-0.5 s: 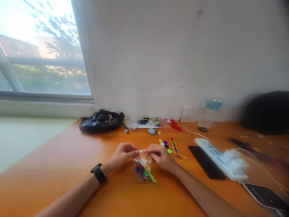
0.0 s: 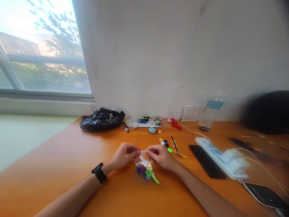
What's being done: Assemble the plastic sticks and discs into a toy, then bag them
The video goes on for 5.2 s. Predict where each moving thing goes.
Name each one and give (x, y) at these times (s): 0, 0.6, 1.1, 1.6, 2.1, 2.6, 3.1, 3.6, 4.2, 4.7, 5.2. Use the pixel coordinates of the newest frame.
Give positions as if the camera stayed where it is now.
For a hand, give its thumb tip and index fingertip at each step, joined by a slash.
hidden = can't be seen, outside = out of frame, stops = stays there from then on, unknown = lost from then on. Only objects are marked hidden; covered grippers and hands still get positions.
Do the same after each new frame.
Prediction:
clear bag of colored plastic pieces: (145, 167) (147, 164) (158, 117) (158, 118) stops
yellow plastic disc: (161, 139) (161, 139) (161, 139) (161, 139) (161, 139) hidden hidden hidden (146, 153) (144, 157) (144, 158)
left hand: (142, 152)/(141, 157) (140, 148)/(140, 154) (136, 141)/(138, 155) (138, 143)/(135, 158) (139, 155)/(141, 156) (139, 156)/(142, 156) (139, 156)/(142, 156) (139, 156)/(142, 157) (140, 160)/(144, 148) (142, 161)/(145, 160) (141, 161)/(146, 160)
right hand: (146, 151)/(146, 157) (150, 150)/(147, 150) (162, 113)/(159, 112) (157, 123)/(154, 119) (168, 138)/(167, 132) (162, 153)/(160, 141) (163, 153)/(160, 142) (162, 149)/(161, 136) (153, 166)/(147, 150) (183, 150)/(183, 150) (179, 154)/(178, 154)

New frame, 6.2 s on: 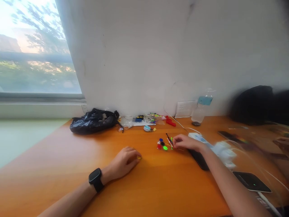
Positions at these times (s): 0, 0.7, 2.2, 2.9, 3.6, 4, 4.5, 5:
yellow plastic stick: hidden hidden (141, 155) (137, 151) (136, 157) (138, 157) (138, 158) (137, 160)
left hand: (139, 159)/(140, 160) (139, 159)/(140, 160) (136, 153)/(138, 157) (134, 152)/(134, 156) (137, 158)/(137, 160) (138, 158)/(139, 160) (136, 160)/(137, 162) (140, 162)/(137, 160)
right hand: (175, 146)/(176, 148) (173, 147)/(174, 148) (144, 158)/(142, 155) (141, 150)/(144, 155) (140, 155)/(146, 157) (140, 156)/(146, 158) (141, 158)/(146, 158) (140, 154)/(144, 157)

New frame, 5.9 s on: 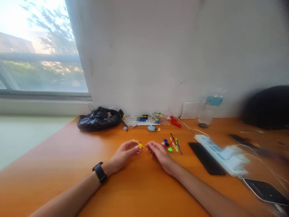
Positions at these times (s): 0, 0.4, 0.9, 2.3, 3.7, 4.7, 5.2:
yellow plastic stick: (141, 145) (139, 145) (138, 144) (136, 143) (140, 149) (141, 151) (139, 143)
left hand: (141, 148)/(140, 145) (140, 146)/(138, 145) (139, 146)/(138, 145) (136, 145)/(135, 140) (134, 148)/(140, 147) (139, 151)/(141, 152) (139, 151)/(138, 151)
right hand: (148, 143)/(147, 149) (155, 138)/(159, 156) (158, 136)/(156, 152) (157, 137)/(154, 152) (155, 141)/(155, 144) (175, 144)/(175, 144) (172, 145)/(170, 145)

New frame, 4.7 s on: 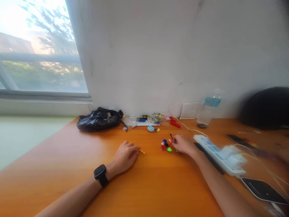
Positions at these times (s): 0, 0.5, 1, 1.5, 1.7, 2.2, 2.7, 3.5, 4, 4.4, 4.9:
yellow plastic stick: (141, 151) (139, 143) stops
red plastic disc: (163, 148) (163, 148) (163, 148) (163, 147) (162, 148) (152, 154) (144, 158) stops
red plastic stick: hidden (171, 141) (168, 135) (164, 140) (163, 142) (153, 149) (147, 150) (144, 150) stops
left hand: (139, 151)/(141, 152) (139, 151)/(138, 151) (137, 152)/(139, 151) (139, 153)/(142, 153) (141, 159)/(144, 164) (141, 162)/(145, 160) (142, 159)/(143, 155) (141, 155)/(144, 151) (140, 152)/(142, 154) stops
right hand: (174, 144)/(175, 144) (171, 145)/(170, 145) (169, 138)/(170, 139) (165, 147)/(166, 147) (164, 147)/(166, 149) (153, 153)/(154, 154) (149, 155)/(144, 155) (149, 153)/(144, 153) (148, 150)/(148, 152) stops

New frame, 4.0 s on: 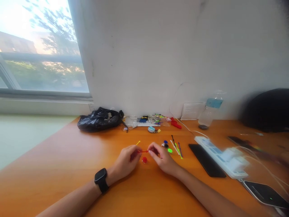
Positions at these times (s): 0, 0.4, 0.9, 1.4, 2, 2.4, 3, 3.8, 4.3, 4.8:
red plastic stick: (144, 151) (144, 152) (145, 153) (144, 154) (145, 158) stops
left hand: (141, 153)/(143, 155) (140, 153)/(141, 157) (140, 155)/(143, 157) (139, 156)/(142, 157) (141, 159)/(143, 162) (142, 159)/(144, 161) (142, 159)/(143, 162) (142, 159)/(143, 163) (141, 160)/(143, 165) (140, 161)/(143, 165)
right hand: (149, 151)/(149, 153) (148, 151)/(148, 153) (148, 152)/(148, 155) (148, 155)/(148, 157) (149, 159)/(149, 161) stops

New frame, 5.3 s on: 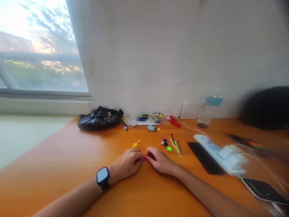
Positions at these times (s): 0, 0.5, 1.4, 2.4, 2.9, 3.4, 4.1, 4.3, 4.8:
white plastic stick: (174, 145) hidden hidden (171, 142) (171, 143) (172, 133) (162, 135) (160, 134) (146, 143)
white plastic disc: (163, 143) (163, 143) (163, 143) (163, 143) (163, 143) (163, 143) (162, 143) (158, 141) (145, 152)
left hand: (140, 159)/(142, 164) (138, 149)/(143, 143) (139, 150)/(143, 144) (139, 148)/(141, 151) (139, 149)/(140, 152) (140, 149)/(141, 152) (140, 149)/(141, 152) (139, 149)/(141, 151) (145, 157)/(145, 150)
right hand: (147, 157)/(147, 159) (154, 140)/(154, 144) (162, 132)/(161, 139) (173, 144)/(175, 143) (174, 144)/(175, 143) (173, 135)/(173, 136) (163, 140)/(163, 143) (160, 139)/(161, 142) (148, 148)/(148, 151)

